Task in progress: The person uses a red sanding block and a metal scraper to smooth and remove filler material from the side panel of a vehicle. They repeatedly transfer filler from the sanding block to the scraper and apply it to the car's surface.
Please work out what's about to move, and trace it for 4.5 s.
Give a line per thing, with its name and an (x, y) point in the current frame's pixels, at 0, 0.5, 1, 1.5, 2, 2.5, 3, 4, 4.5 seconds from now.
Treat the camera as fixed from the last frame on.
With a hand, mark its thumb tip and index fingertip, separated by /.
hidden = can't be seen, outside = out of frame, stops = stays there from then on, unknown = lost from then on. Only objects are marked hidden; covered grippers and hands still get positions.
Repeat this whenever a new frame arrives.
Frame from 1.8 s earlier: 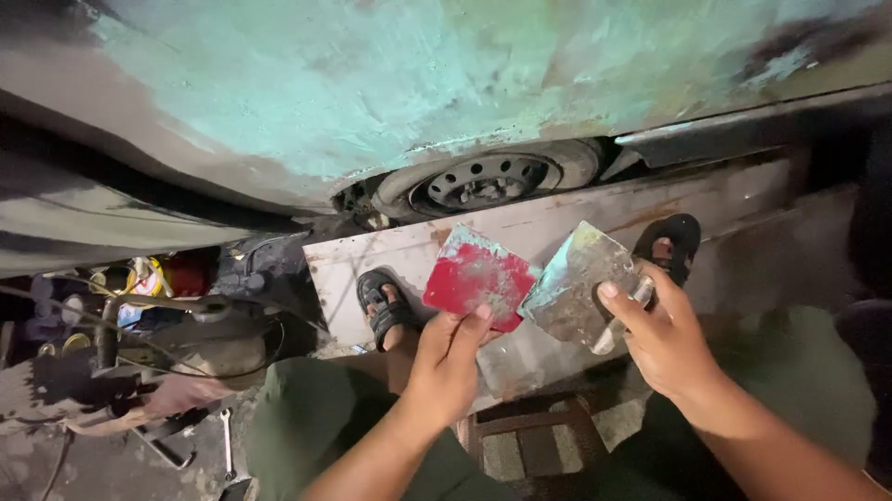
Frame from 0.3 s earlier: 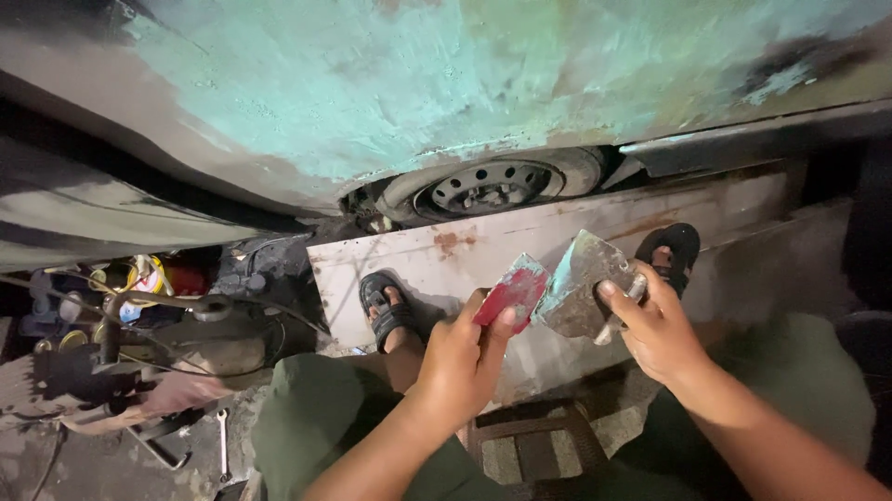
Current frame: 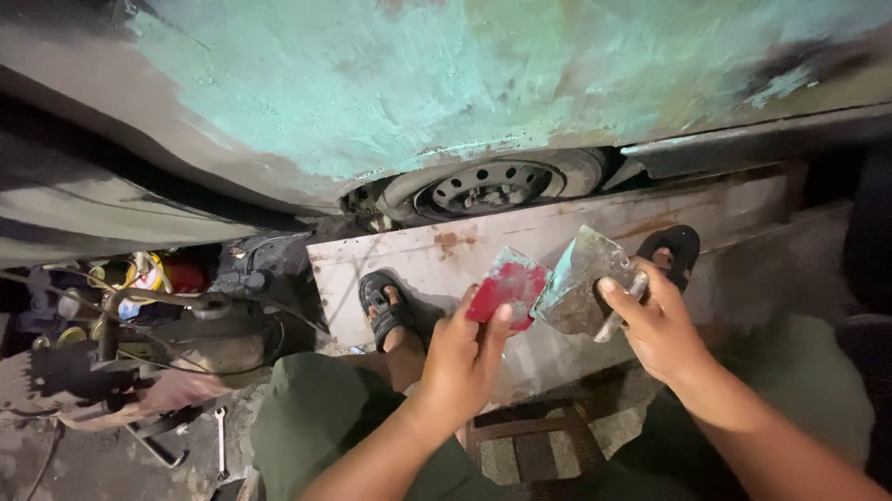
left hand: (501, 308)/(511, 292) (515, 317)/(518, 301) (518, 313)/(515, 309) (484, 290)/(502, 281) (504, 296)/(507, 310) (505, 308)/(512, 325) (503, 302)/(504, 317) (506, 307)/(508, 317) (516, 308)/(514, 314)
right hand: (607, 282)/(601, 264) (608, 287)/(601, 273) (608, 289)/(602, 274) (585, 284)/(603, 269) (595, 284)/(608, 272) (610, 284)/(606, 273) (584, 283)/(599, 265) stops

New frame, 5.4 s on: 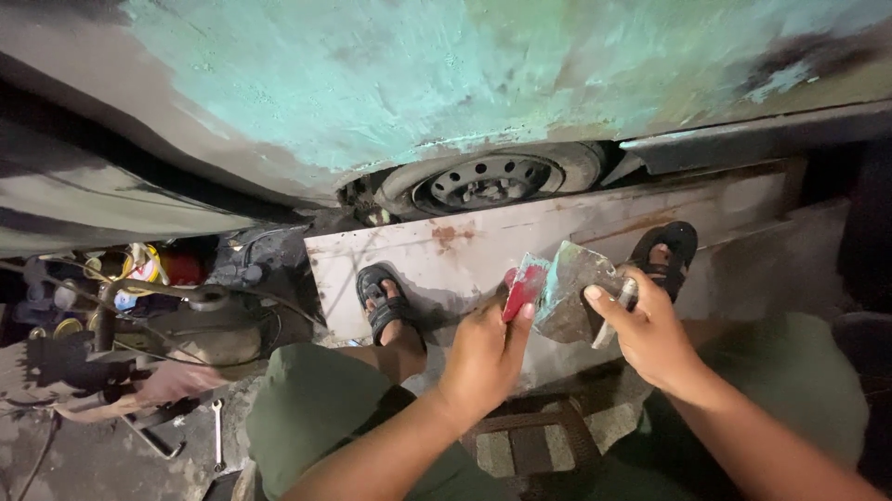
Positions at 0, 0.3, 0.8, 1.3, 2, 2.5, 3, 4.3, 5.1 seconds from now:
red plastic filler spreader: (525, 288) (529, 288) (531, 291) (534, 298) (533, 310) (532, 305) (529, 297) (518, 306) (508, 283)
metal scraper: (581, 294) (582, 294) (583, 295) (585, 298) (587, 305) (593, 298) (644, 263) (586, 315) (630, 264)
left hand: (532, 301)/(522, 317) (530, 309)/(519, 332) (538, 311)/(519, 333) (536, 324)/(520, 337) (534, 345)/(516, 351) (527, 338)/(508, 346) (515, 303)/(518, 312) (511, 303)/(521, 305) (493, 301)/(498, 293)
right hand: (580, 286)/(590, 292) (583, 287)/(592, 287) (580, 289)/(586, 288) (594, 292)/(592, 289) (597, 295)/(595, 278) (607, 293)/(600, 278) (671, 270)/(663, 239) (622, 329)/(597, 310) (630, 286)/(642, 262)

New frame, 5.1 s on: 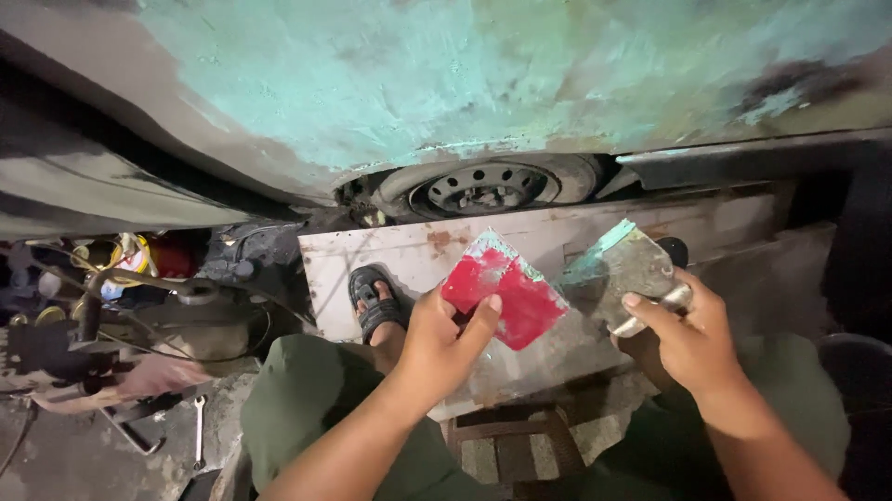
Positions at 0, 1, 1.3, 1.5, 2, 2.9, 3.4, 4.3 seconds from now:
red plastic filler spreader: (503, 289) (529, 304) (541, 315) (543, 317) (515, 292) (546, 298) (542, 294) (545, 315)
metal scraper: (623, 276) (595, 315) (586, 303) (582, 297) (609, 267) (600, 285) (605, 285) (600, 317)
left hand: (488, 307)/(492, 299) (516, 297)/(529, 298) (525, 314)/(534, 316) (527, 315)/(540, 312) (499, 303)/(514, 302) (513, 321)/(540, 288) (491, 311)/(535, 284) (499, 311)/(553, 315)
right hand: (622, 297)/(635, 274) (617, 335)/(604, 309) (635, 322)/(597, 302) (615, 313)/(591, 296) (632, 300)/(628, 274) (609, 303)/(612, 267) (614, 305)/(621, 274) (616, 311)/(633, 311)

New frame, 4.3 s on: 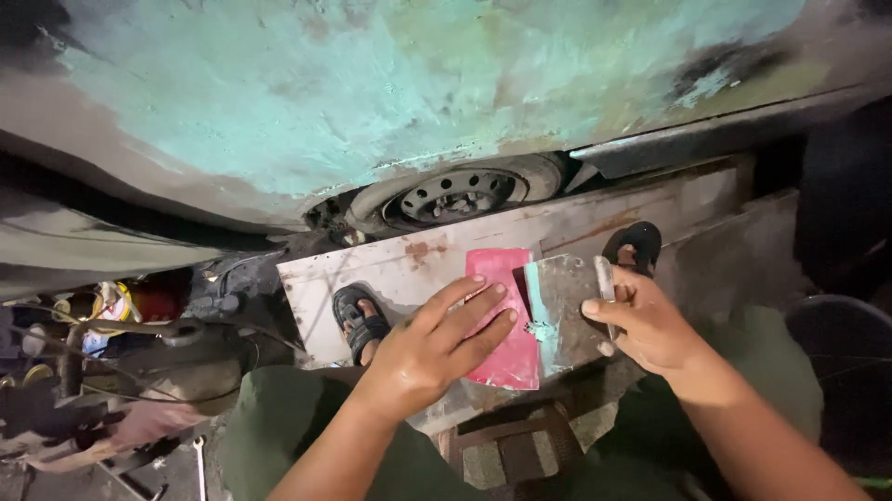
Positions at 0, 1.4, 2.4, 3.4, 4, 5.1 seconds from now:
red plastic filler spreader: (502, 319) (500, 300) (485, 266) (497, 230) (502, 232) (503, 242)
metal scraper: (569, 312) (576, 278) (698, 201) (765, 116) (783, 87) (833, 79)
left hand: (459, 320)/(509, 318) (468, 320)/(502, 296) (476, 278)/(489, 249) (488, 233)/(496, 245) (494, 236)/(506, 242) (493, 249)/(467, 291)
right hand: (582, 304)/(598, 302) (587, 295)/(586, 287) (701, 230)/(727, 223) (770, 127)/(782, 146) (796, 78)/(792, 89) (833, 96)/(846, 83)

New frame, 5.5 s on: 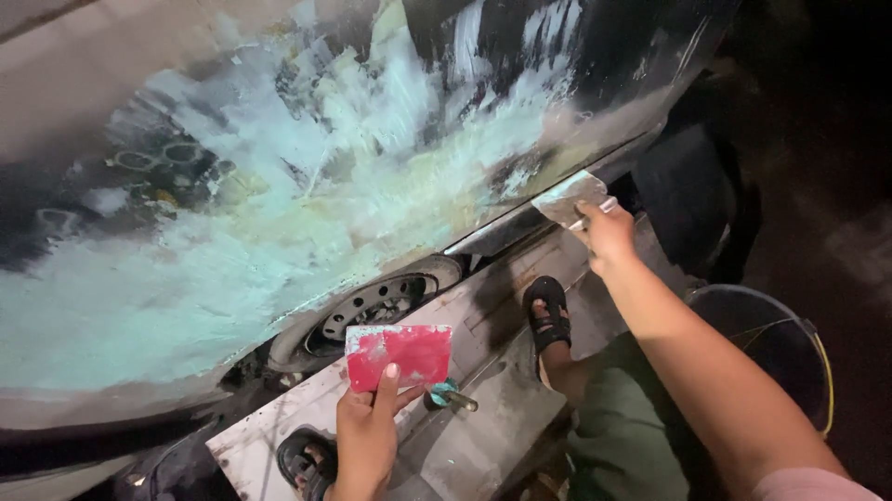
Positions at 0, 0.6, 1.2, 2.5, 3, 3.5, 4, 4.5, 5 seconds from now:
red plastic filler spreader: (399, 356) (395, 357) (392, 361) (466, 295) (490, 198) (481, 195) (500, 189) (490, 193) (500, 231)
metal scraper: (573, 200) (523, 193) (540, 205) (573, 255) (591, 243) (600, 241) (599, 238) (603, 242) (613, 240)
left hand: (393, 365)/(412, 369) (386, 368)/(402, 359) (384, 373)/(403, 375) (457, 301)/(461, 297) (487, 201)/(491, 203) (478, 214)/(473, 185) (520, 198)/(517, 199) (508, 204)/(514, 193) (514, 243)/(521, 231)
right hand: (578, 203)/(589, 203) (527, 194)/(530, 200) (548, 205)/(553, 209) (587, 262)/(581, 268) (603, 246)/(602, 253) (612, 250)/(610, 255) (614, 252)/(614, 257) (615, 254)/(619, 260) (624, 253)/(632, 261)

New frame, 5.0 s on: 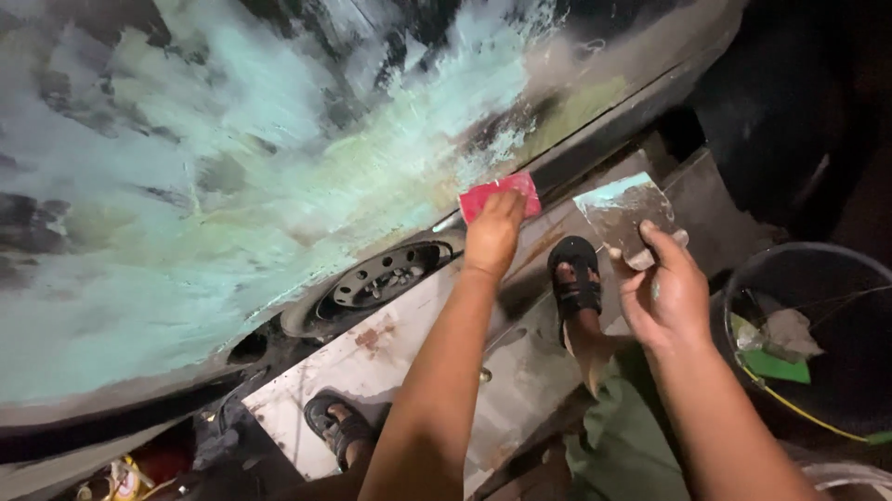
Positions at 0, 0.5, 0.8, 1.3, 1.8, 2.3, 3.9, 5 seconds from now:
red plastic filler spreader: (499, 199) (498, 225) (501, 213) (481, 193) (442, 98) (264, 344) (128, 424) hidden
metal scraper: (629, 217) (642, 216) (644, 218) (645, 220) (638, 224) (555, 249) (53, 347) hidden
left hand: (516, 212)/(524, 197) (481, 212)/(470, 221) (473, 214)/(478, 218) (481, 203)/(470, 205) (409, 131)/(412, 126) (244, 361)/(241, 354) (105, 448)/(130, 440) unknown
right hand: (643, 233)/(651, 245) (655, 230)/(674, 241) (656, 230)/(675, 243) (656, 229)/(675, 246) (651, 232)/(657, 238) (571, 263)/(575, 256) (116, 353)/(32, 366) unknown

